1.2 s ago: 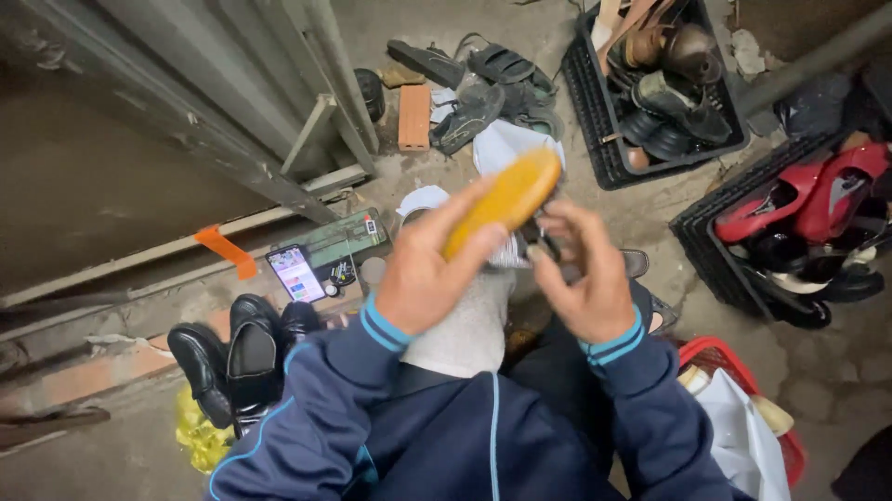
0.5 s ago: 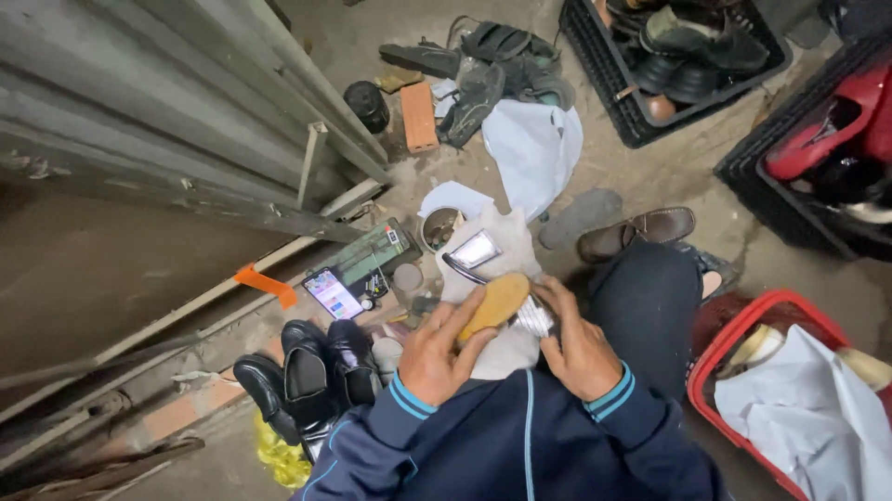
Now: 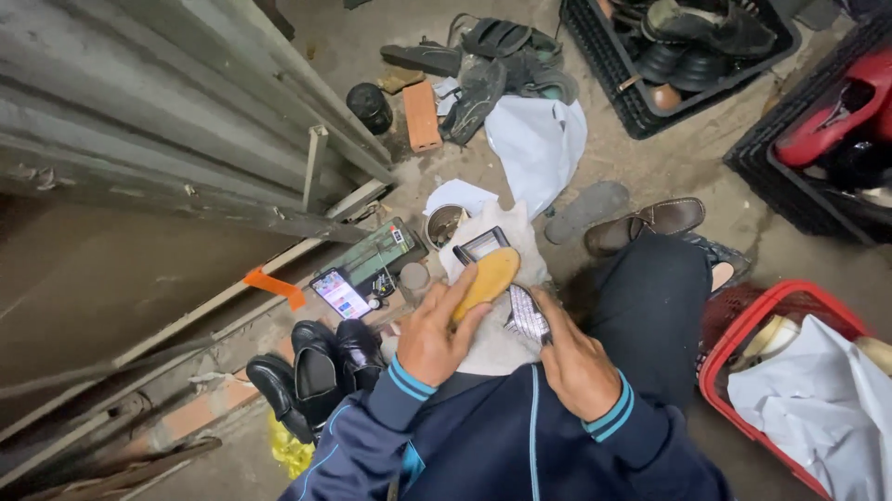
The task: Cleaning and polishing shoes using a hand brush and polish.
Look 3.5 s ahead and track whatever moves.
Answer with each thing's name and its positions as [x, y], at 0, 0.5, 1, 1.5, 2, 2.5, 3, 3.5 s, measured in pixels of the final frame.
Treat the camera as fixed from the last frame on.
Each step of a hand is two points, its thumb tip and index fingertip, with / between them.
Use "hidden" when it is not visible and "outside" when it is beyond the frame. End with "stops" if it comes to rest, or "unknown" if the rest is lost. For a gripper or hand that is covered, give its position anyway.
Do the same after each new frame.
yellow wooden shoe brush: [485, 283] [489, 280] [478, 286] [480, 281] [487, 287] [447, 279] [450, 255] [519, 268]
heeled sandal with sparkly silver strap: [510, 289] [516, 297] [506, 296] [511, 291] [516, 285] [521, 303] [490, 244] [637, 187]
left hand: [485, 309]/[472, 267] [486, 305]/[477, 259] [475, 308]/[465, 267] [480, 304]/[470, 271] [487, 312]/[475, 277] [431, 284]/[438, 266] [445, 283]/[436, 252] [506, 295]/[502, 255]
right hand: [548, 344]/[537, 289] [545, 350]/[538, 293] [545, 350]/[538, 297] [544, 341]/[539, 282] [541, 334]/[546, 282] [563, 344]/[548, 302] [504, 302]/[494, 321] [621, 246]/[612, 226]

